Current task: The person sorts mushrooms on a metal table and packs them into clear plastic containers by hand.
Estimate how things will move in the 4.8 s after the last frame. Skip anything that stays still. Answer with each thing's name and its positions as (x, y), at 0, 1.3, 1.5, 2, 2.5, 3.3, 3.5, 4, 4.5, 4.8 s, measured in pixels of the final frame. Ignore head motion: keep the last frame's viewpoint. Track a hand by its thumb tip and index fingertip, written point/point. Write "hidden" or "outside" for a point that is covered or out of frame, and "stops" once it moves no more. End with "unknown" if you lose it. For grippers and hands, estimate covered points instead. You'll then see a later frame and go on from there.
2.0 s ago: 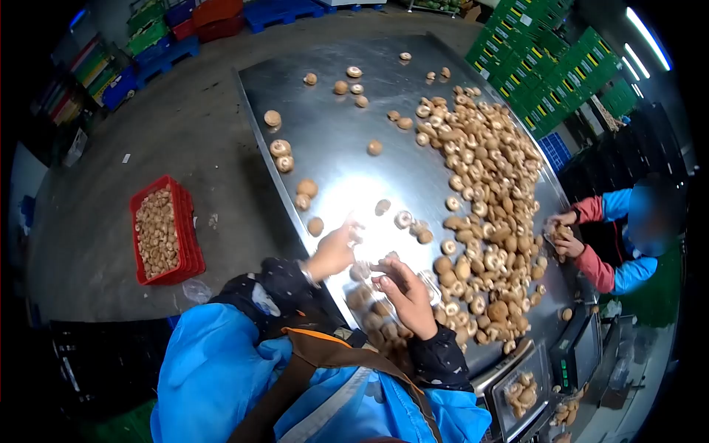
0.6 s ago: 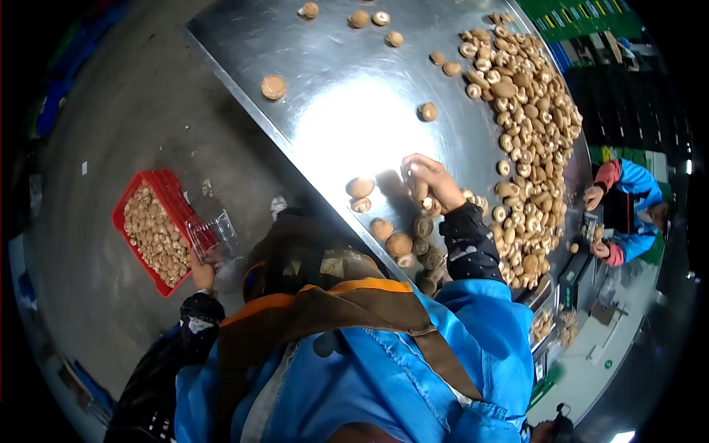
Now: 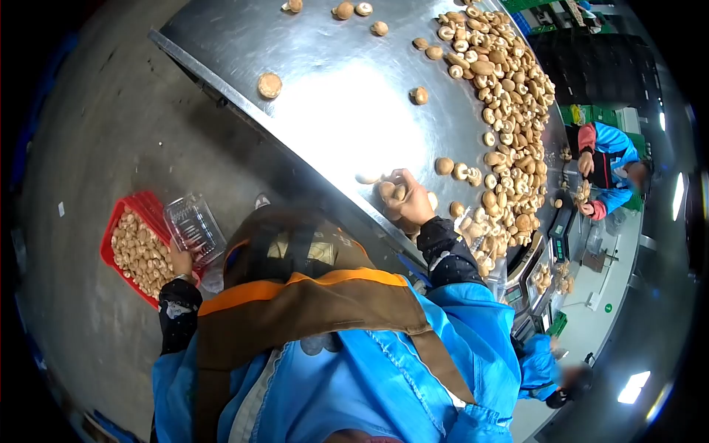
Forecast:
clear plastic container: (195, 228) (202, 218) (209, 218) (203, 263) (228, 265) (157, 177) (167, 78) outside (409, 34) (476, 94)
handful of brown mushrooms: (392, 192) (417, 229) (401, 247) (308, 244) (312, 164) hidden hidden hidden hidden hidden
large brown mushroom: (269, 84) (269, 84) (269, 84) (269, 84) (269, 84) (269, 84) (298, 86) (378, 99) (395, 105) hidden
left hand: (185, 248)/(181, 232) (196, 241)/(190, 219) (201, 243)/(195, 223) (204, 270)/(199, 266) (229, 280)/(225, 276) (174, 210)/(148, 185) (167, 128)/(145, 79) outside (424, 37)/(408, 11) (482, 97)/(470, 76)
right hand: (388, 196)/(389, 178) (411, 243)/(413, 224) (408, 225)/(396, 215) (303, 220)/(298, 215) (304, 143)/(311, 150) (233, 191)/(225, 180) (255, 93)/(249, 76) (374, 106)/(386, 84) (406, 139)/(422, 129) (441, 163)/(455, 153)

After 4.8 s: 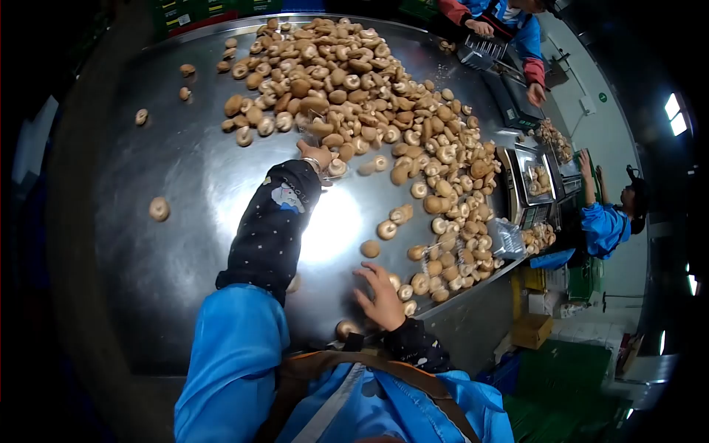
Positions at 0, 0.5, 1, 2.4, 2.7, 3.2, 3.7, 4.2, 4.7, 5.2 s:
clear plastic container: (323, 153) (355, 138) (404, 187) (486, 213) (483, 220) (477, 217) (485, 212) (504, 203) (539, 182) (539, 180)
clear plastic container: (538, 179) (538, 179) (538, 179) (538, 179) (538, 179) (538, 179) (538, 179) (543, 180) (570, 198) (572, 204)
left hand: (330, 152)/(302, 143) (367, 161)/(351, 134) (420, 223)/(404, 194) (497, 216)/(490, 203) (490, 224)/(470, 210) (472, 231)/(462, 219) (476, 224)/(471, 218) (503, 208)/(491, 201) (545, 180)/(533, 165) (518, 212)/(512, 206)
right hand: (359, 292)/(359, 272) (441, 282)/(439, 269) (453, 257)/(452, 233) (501, 203)/(494, 197) (504, 213)/(496, 206) (520, 210)/(522, 188) (544, 195)/(538, 197) (546, 191)/(543, 196) (572, 212)/(568, 213) (574, 219)/(571, 219)

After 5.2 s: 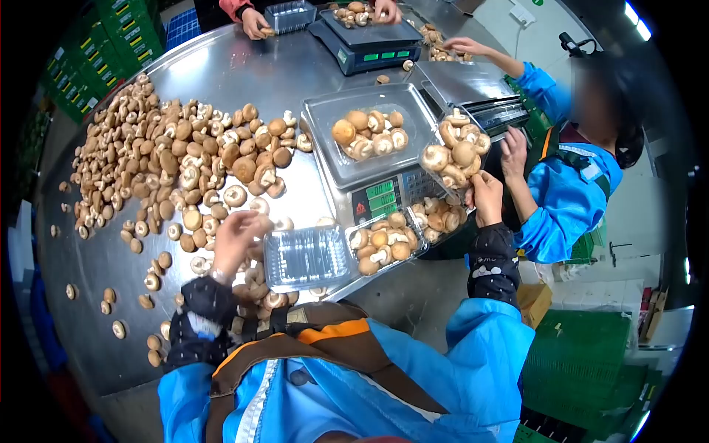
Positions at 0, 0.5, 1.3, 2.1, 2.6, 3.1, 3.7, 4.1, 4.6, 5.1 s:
clear plastic container: (455, 150) (419, 143) hidden hidden hidden hidden hidden hidden hidden hidden
clear plastic container: hidden hidden hidden (124, 287) (127, 306) (183, 249) (169, 248) (178, 247) (172, 245) (171, 247)
left hand: (258, 224)/(257, 216) (294, 294)/(294, 282) (272, 285)/(274, 277) (116, 307)/(124, 292) (127, 318)/(110, 303) (177, 258)/(162, 243) (188, 279)/(176, 244) (198, 274)/(178, 246) (195, 277)/(173, 246) (196, 281)/(177, 250)
right hand: (473, 176)/(465, 178) (428, 169)/(416, 177) (285, 268)/(278, 248) (164, 280)/(165, 278) (274, 214)/(256, 193) (208, 258)/(191, 222) (190, 246)/(177, 214) (165, 241)/(157, 202) (185, 243)/(181, 223) (211, 229)/(212, 199)

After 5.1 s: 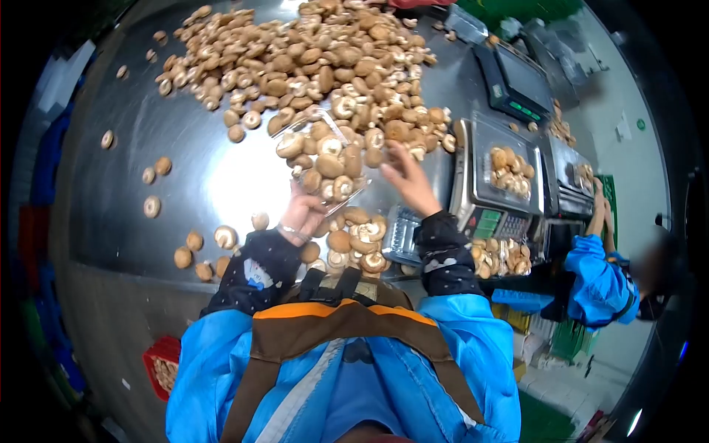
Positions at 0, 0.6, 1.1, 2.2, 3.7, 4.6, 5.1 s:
clear plastic container: (511, 173) (511, 173) (511, 173) (568, 157) hidden hidden hidden
clear plastic container: (321, 158) (402, 202) (429, 225) (509, 168) (518, 171) stops
stack of clear plastic containers: (403, 236) (403, 236) (403, 236) (403, 236) (412, 234) (419, 229) (417, 227)
left hand: (323, 206)/(310, 165) (332, 157)/(363, 157) (399, 189)/(413, 199) (489, 142)/(498, 163) (397, 257)/(401, 255) (401, 264)/(393, 262) (403, 263)/(398, 257)
right hand: (380, 168)/(388, 143) (442, 202)/(432, 174) (486, 231)/(475, 213) (572, 173)/(567, 175) (426, 269)/(429, 262) (430, 269)/(430, 265) (431, 268)/(434, 260)

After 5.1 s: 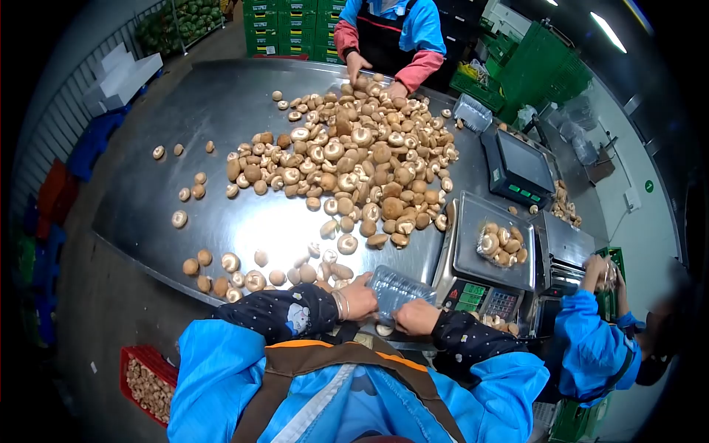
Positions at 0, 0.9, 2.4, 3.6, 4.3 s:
clear plastic container: hidden (347, 301) (282, 292) (199, 206) (278, 156)
clear plastic container: hidden hidden hidden (351, 219) (398, 268)
left hand: (373, 316)/(370, 311) (361, 275)/(367, 261) (297, 265)/(300, 243) (201, 233)/(187, 207) (268, 149)/(257, 138)
right hand: (399, 325)/(404, 319) (368, 286)/(353, 294) (297, 265)/(295, 272) (349, 264)/(348, 250) (377, 293)/(389, 279)

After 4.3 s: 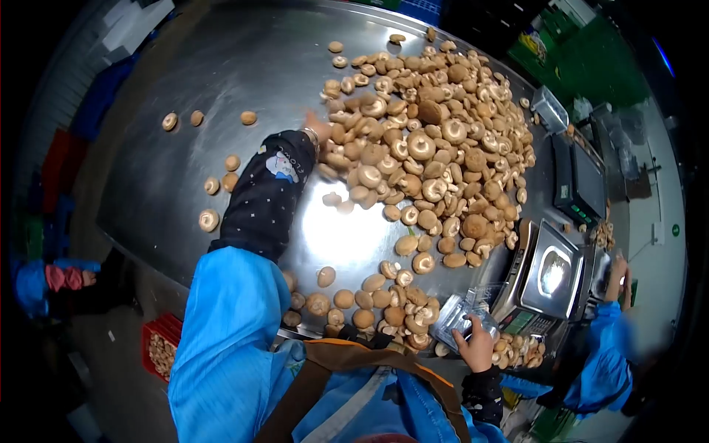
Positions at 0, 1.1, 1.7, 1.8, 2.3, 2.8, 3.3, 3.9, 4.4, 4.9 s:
clear plastic container: (341, 138) (404, 257) (401, 285) (397, 283) (395, 284) (348, 290) (360, 283) (376, 273) (485, 274) (553, 290)
left hand: (329, 128)/(311, 109) (390, 284)/(399, 253) (385, 311)/(387, 266) (386, 312)/(387, 266) (382, 313)/(385, 278) (332, 308)/(344, 280) (339, 298)/(352, 280) (366, 299)/(384, 275) (474, 307)/(473, 257) (539, 301)/(537, 275)
right hand: (455, 333)/(468, 318) (447, 291)/(460, 274) (437, 299)/(444, 285) (416, 305)/(429, 295) (398, 303)/(415, 281) (430, 284)/(437, 262) (423, 270)/(421, 248) (397, 303)/(401, 268) (504, 308)/(507, 282) (563, 297)/(563, 286)

